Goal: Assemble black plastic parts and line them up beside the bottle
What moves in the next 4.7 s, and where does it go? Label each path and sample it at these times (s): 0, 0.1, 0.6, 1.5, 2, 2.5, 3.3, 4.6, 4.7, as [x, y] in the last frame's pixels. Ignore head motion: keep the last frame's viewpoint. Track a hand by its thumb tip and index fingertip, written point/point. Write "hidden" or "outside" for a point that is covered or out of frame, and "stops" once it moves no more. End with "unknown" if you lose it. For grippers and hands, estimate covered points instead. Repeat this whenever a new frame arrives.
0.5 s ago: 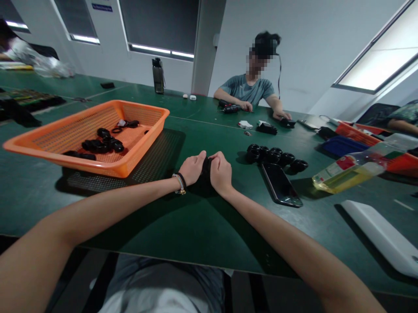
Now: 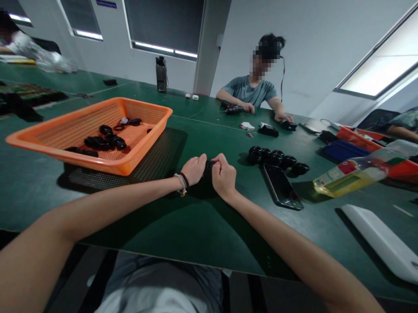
left hand: [204, 163]/[206, 167] [204, 161]/[205, 167] [205, 159]/[205, 167] [205, 155]/[208, 168] [204, 159]/[205, 171] [205, 157]/[207, 168] [198, 152]/[200, 163] stops
right hand: [217, 162]/[212, 166] [217, 163]/[212, 167] [219, 164]/[214, 170] [217, 161]/[212, 164] [220, 162]/[214, 168] [219, 161]/[215, 169] [203, 172]/[204, 157] [205, 164]/[206, 161] [206, 164]/[206, 161]

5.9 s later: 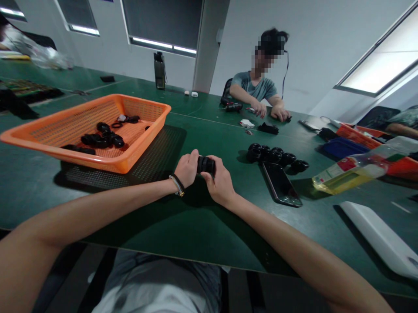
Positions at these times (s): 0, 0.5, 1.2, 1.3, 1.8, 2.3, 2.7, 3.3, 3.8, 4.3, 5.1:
left hand: [197, 150]/[201, 164] [195, 150]/[205, 162] [204, 149]/[204, 172] [205, 150]/[205, 173] [202, 153]/[205, 167] [203, 154]/[206, 167] [206, 154]/[207, 163] [206, 150]/[207, 171] [204, 159]/[205, 166] [203, 153]/[204, 161] [205, 150]/[207, 169]
right hand: [202, 172]/[204, 159] [204, 166]/[205, 160] [214, 161]/[212, 164] [215, 162]/[211, 164] [217, 158]/[212, 162] [219, 158]/[216, 164] [220, 157]/[216, 165] [215, 161]/[211, 162] [216, 158]/[210, 162] [218, 156]/[213, 162] [215, 158]/[210, 162]

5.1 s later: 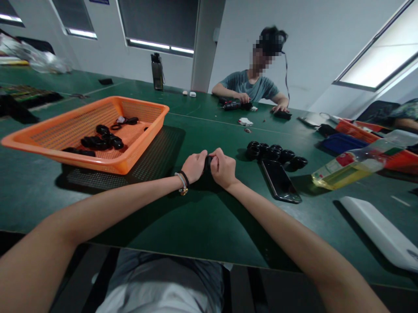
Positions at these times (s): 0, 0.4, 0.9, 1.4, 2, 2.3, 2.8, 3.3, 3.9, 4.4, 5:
black rounded plastic part: [208, 163] [207, 163] [209, 163] [210, 155] [221, 145] [257, 139] [274, 148] stops
left hand: [204, 150]/[206, 168] [200, 152]/[202, 166] [204, 154]/[203, 161] [205, 148]/[204, 150] [205, 152]/[205, 146] [207, 155]/[208, 150] [208, 157]/[209, 157] [209, 160]/[210, 160] [209, 160]/[209, 162] [209, 160]/[211, 161] [163, 126]/[157, 125]
right hand: [213, 157]/[209, 161] [214, 156]/[210, 161] [214, 156]/[212, 163] [206, 154]/[207, 152] [216, 150]/[222, 144] [257, 134]/[258, 137] [270, 142]/[270, 145] [262, 147]/[266, 147] [270, 146]/[267, 145] [239, 149]/[232, 149] [210, 169]/[205, 168]

